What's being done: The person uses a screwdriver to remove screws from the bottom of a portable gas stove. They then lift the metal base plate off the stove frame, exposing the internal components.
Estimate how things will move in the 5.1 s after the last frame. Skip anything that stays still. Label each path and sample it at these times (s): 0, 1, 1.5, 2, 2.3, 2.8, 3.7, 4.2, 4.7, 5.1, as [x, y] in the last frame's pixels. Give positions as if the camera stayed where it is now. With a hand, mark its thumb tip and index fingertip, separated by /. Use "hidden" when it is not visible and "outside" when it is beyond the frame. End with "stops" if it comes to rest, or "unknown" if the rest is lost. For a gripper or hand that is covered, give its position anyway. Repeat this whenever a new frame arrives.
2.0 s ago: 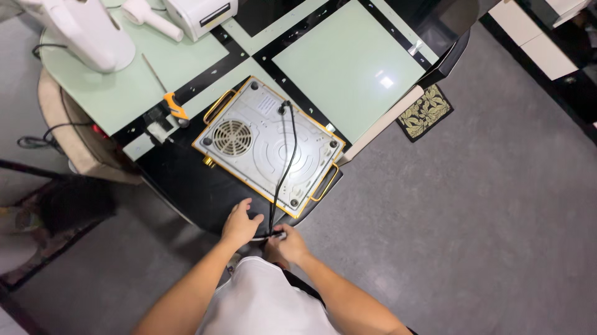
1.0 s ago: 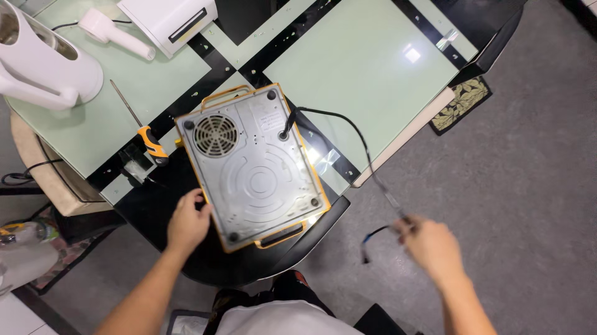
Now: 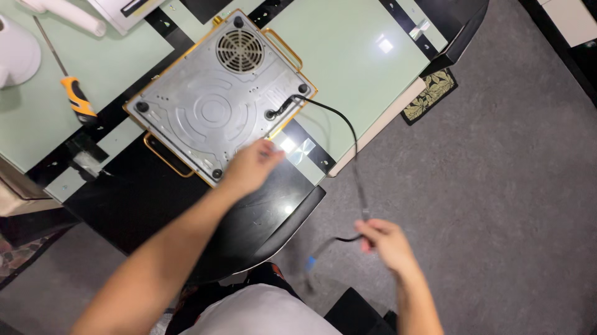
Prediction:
silver portable stove with gold frame: [220, 100] [217, 103] [231, 123] stops
black power cord with blue tape and plug: [358, 181] [263, 228] [155, 280] [153, 256] [156, 254] [156, 253] stops
left hand: [281, 156]/[269, 147] [251, 241]/[251, 233] [200, 268]/[199, 258] [215, 257]/[213, 240] [240, 245]/[236, 225] [256, 212]/[255, 200] stops
right hand: [358, 223]/[360, 237] [297, 105]/[300, 105] [294, 189]/[295, 186] [268, 196]/[265, 193] [268, 198]/[265, 194] [267, 200]/[269, 194] [264, 193]/[266, 181] [260, 192]/[268, 179] [272, 181]/[270, 180] [256, 198]/[275, 192]

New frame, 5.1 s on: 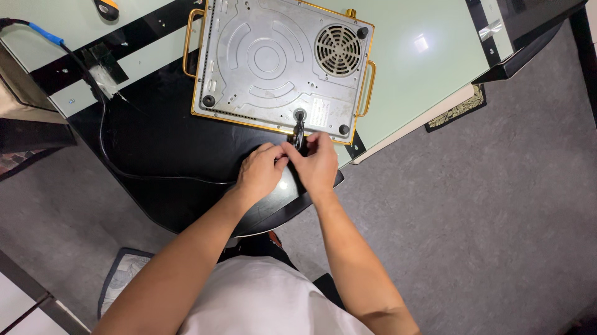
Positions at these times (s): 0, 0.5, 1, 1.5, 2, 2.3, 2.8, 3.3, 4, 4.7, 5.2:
black power cord with blue tape and plug: [159, 178] [156, 181] [157, 178] [157, 178] [160, 172] [154, 177] [99, 198] stops
left hand: [285, 160]/[283, 154] [284, 160]/[284, 153] [286, 158]/[284, 153] [285, 158]/[284, 151] [255, 181]/[251, 163] [216, 187]/[208, 166] [58, 232]/[24, 197] outside unknown
right hand: [289, 147]/[310, 147] [311, 138]/[305, 141] [304, 141]/[292, 144] [312, 153]/[302, 160] [293, 163]/[298, 153] [273, 162]/[308, 148] [123, 208]/[142, 164] outside unknown

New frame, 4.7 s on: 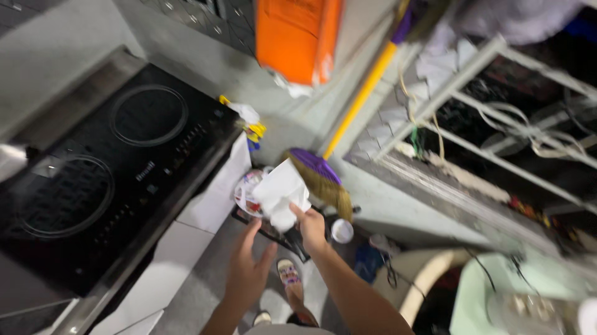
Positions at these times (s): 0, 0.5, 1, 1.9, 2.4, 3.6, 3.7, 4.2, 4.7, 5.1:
white paper tissue: [282, 194] [346, 283] outside outside outside [447, 253] [447, 253] [447, 253] hidden hidden
left hand: [273, 246]/[257, 222] [329, 269]/[339, 275] outside outside outside outside/[433, 326] outside/[423, 314] [377, 240]/[374, 233] [404, 175]/[403, 162] [406, 166]/[408, 161]
right hand: [293, 207]/[293, 213] [337, 285]/[354, 264] outside outside outside outside outside [424, 313]/[426, 307] [419, 303]/[419, 297] [417, 305]/[417, 300]

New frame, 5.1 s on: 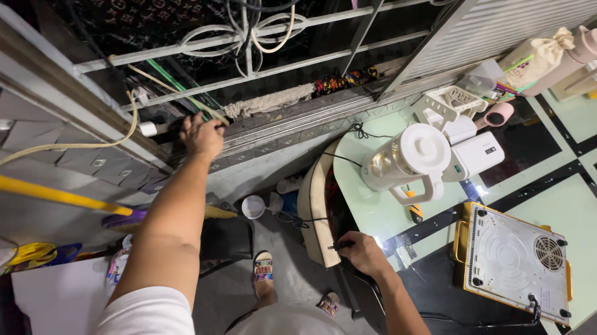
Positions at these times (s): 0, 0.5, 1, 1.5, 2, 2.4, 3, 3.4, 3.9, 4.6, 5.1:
silver portable stove with gold frame: [516, 263] [516, 263] [516, 263] [516, 263] [523, 258] [510, 258] [502, 235] stops
black power cord with blue tape and plug: [424, 314] [424, 313] [436, 320] [427, 294] [373, 247] [402, 291] [384, 285] [382, 285] [373, 316] [360, 281] [354, 228]
orange and black screwdriver: [413, 208] [413, 208] [413, 208] [413, 208] [413, 208] [413, 208] [413, 208] [413, 208] [413, 208] [413, 208] [441, 211]
white extension socket with cream cable: [194, 122] [257, 147] [295, 202] [292, 214] [253, 212] [262, 208] [257, 213] [253, 214] [227, 198] [209, 191] [209, 191]
left hand: [223, 130]/[220, 122] [246, 123]/[248, 122] [283, 177]/[288, 172] [286, 215]/[293, 184] [249, 210]/[260, 200] [256, 210]/[264, 198] [258, 218]/[252, 195] [257, 218]/[251, 198] [228, 204]/[213, 186] [368, 261]/[358, 247] [392, 278]/[390, 251]
right hand: [343, 252]/[340, 243] [344, 245]/[346, 232] [349, 272]/[343, 245] [333, 213]/[333, 203] [292, 188]/[294, 172] [316, 217]/[313, 207] [287, 226]/[284, 216] [286, 226]/[284, 216] [383, 221]/[379, 218] [418, 214]/[418, 205] [424, 226]/[427, 214]

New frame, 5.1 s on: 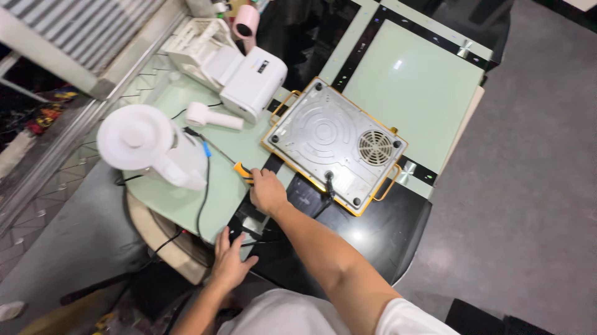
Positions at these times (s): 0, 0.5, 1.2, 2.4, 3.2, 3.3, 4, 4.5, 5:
orange and black screwdriver: [243, 170] [349, 211] [390, 210] [384, 196] [370, 180] [360, 183] [354, 173] [360, 173] [363, 177]
left hand: [255, 258]/[242, 233] [282, 212]/[275, 188] [323, 205]/[327, 177] [318, 211]/[322, 197] [348, 198]/[350, 181] [353, 192]/[355, 179] [351, 188]/[350, 172] [351, 188]/[352, 178] [356, 190]/[353, 176]
right hand: [255, 187]/[254, 172] [368, 225]/[372, 212] [401, 223]/[410, 212] [392, 206]/[401, 193] [378, 196]/[368, 176] [368, 190]/[362, 176] [353, 180]/[360, 171] [367, 183]/[353, 172] [362, 187]/[361, 174]

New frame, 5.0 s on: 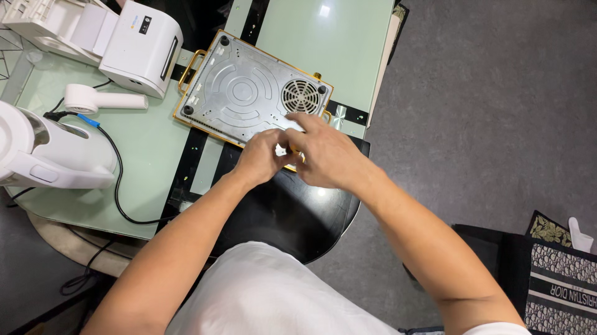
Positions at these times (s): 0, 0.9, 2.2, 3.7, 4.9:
orange and black screwdriver: [293, 149] [313, 151] [362, 159] hidden [321, 136]
left hand: [298, 160]/[292, 144] [280, 174]/[278, 168] [282, 197]/[279, 192] [328, 139]/[332, 134] [314, 147]/[319, 132]
right hand: [296, 159]/[291, 145] [317, 154]/[315, 139] [368, 170]/[377, 162] [326, 136]/[336, 122] [316, 144]/[322, 126]

